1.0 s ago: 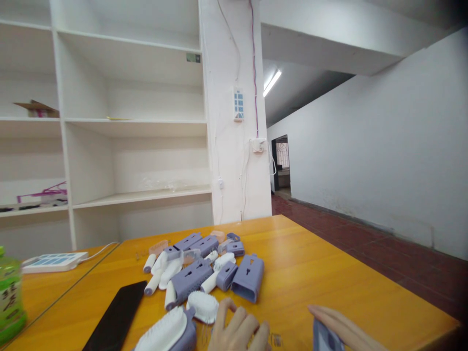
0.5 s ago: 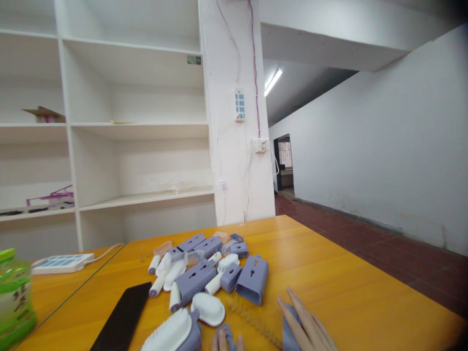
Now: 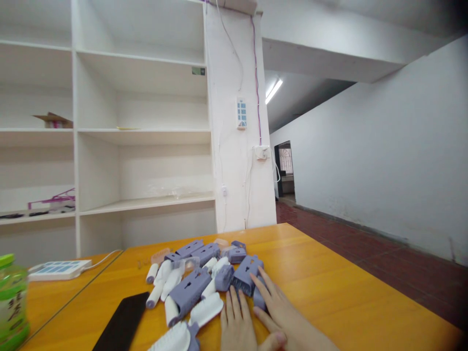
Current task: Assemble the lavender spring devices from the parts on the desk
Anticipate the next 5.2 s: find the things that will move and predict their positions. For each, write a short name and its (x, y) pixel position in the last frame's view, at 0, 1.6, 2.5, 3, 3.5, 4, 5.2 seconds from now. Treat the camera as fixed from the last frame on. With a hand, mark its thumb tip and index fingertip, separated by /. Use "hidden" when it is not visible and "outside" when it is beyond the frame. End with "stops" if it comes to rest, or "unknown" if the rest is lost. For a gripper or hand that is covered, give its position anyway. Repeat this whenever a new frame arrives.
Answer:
large lavender housing: (192, 338) outside outside outside outside stops
white oval brush head: (172, 340) outside outside outside outside outside outside
small lavender cap: (260, 295) (259, 275) stops
large lavender housing: (247, 273) (246, 263) stops
left hand: (263, 324)/(240, 292) outside/(214, 333) outside/(220, 311) outside/(223, 318) outside/(230, 334) outside/(232, 346) outside/(218, 342)
right hand: (259, 309)/(253, 276) (259, 345)/outside outside/(224, 316) outside/(236, 311) outside/(232, 314) outside/(231, 306) outside/(229, 310)

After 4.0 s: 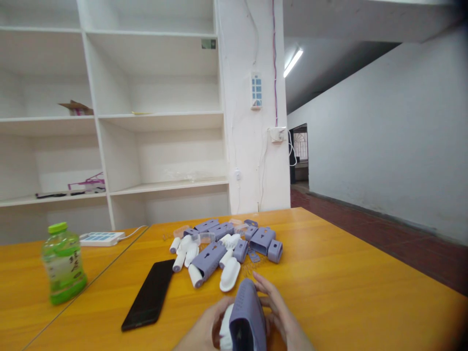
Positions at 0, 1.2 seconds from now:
left hand: outside/(255, 304) outside/(241, 300)
right hand: (259, 310)/(251, 274) (252, 346)/(249, 277)

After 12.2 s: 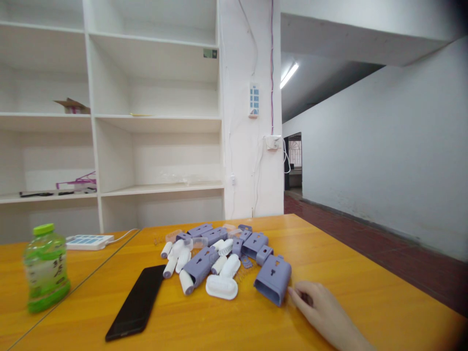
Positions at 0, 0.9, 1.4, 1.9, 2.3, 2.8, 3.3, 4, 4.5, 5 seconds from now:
large lavender housing: (273, 279) (272, 280) (292, 283) (287, 287) (282, 296) (281, 303) (280, 300) (291, 289) (281, 289) (279, 292)
white tube with lavender end: (219, 264) (219, 264) (219, 264) (219, 264) (219, 264) (222, 261) (223, 253) (248, 268) (248, 268) (258, 282)
right hand: (289, 288)/(301, 309) (282, 314)/(271, 275) (313, 293)/(293, 276) (296, 301)/(279, 278) (285, 310)/(276, 272) (286, 321)/(277, 277) (290, 320)/(278, 268) (286, 289)/(288, 248) (274, 296)/(279, 263) (271, 299)/(273, 265)

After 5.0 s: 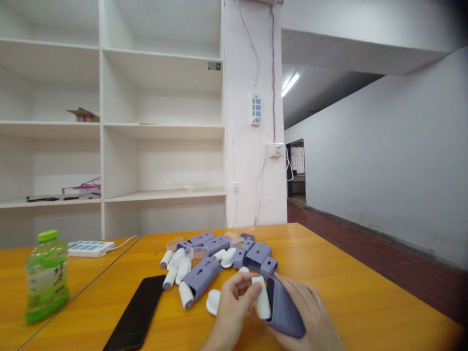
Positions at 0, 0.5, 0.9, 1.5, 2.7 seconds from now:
left hand: (260, 283)/(260, 282) (260, 285)/(266, 280) (265, 291)/(258, 269) (260, 284)/(255, 270) (264, 291)/(253, 310)

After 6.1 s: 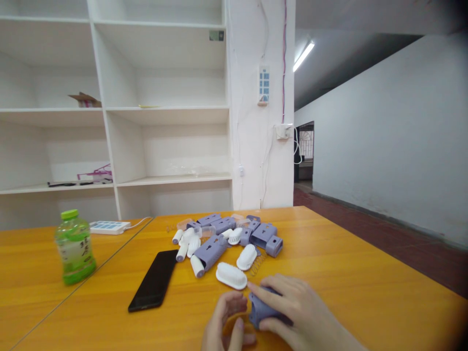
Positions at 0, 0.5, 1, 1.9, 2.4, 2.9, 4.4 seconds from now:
large lavender housing: (268, 308) (279, 274) (278, 278) (286, 299) (291, 296) (285, 300) (281, 297)
white tube with lavender end: hidden hidden (267, 291) (259, 287) (267, 294) (266, 305) (264, 305)
right hand: (267, 323)/(249, 292) (275, 287)/(270, 288) (280, 295)/(270, 288) (283, 323)/(265, 288) (281, 312)/(271, 276) (277, 323)/(265, 287) (274, 310)/(261, 287)

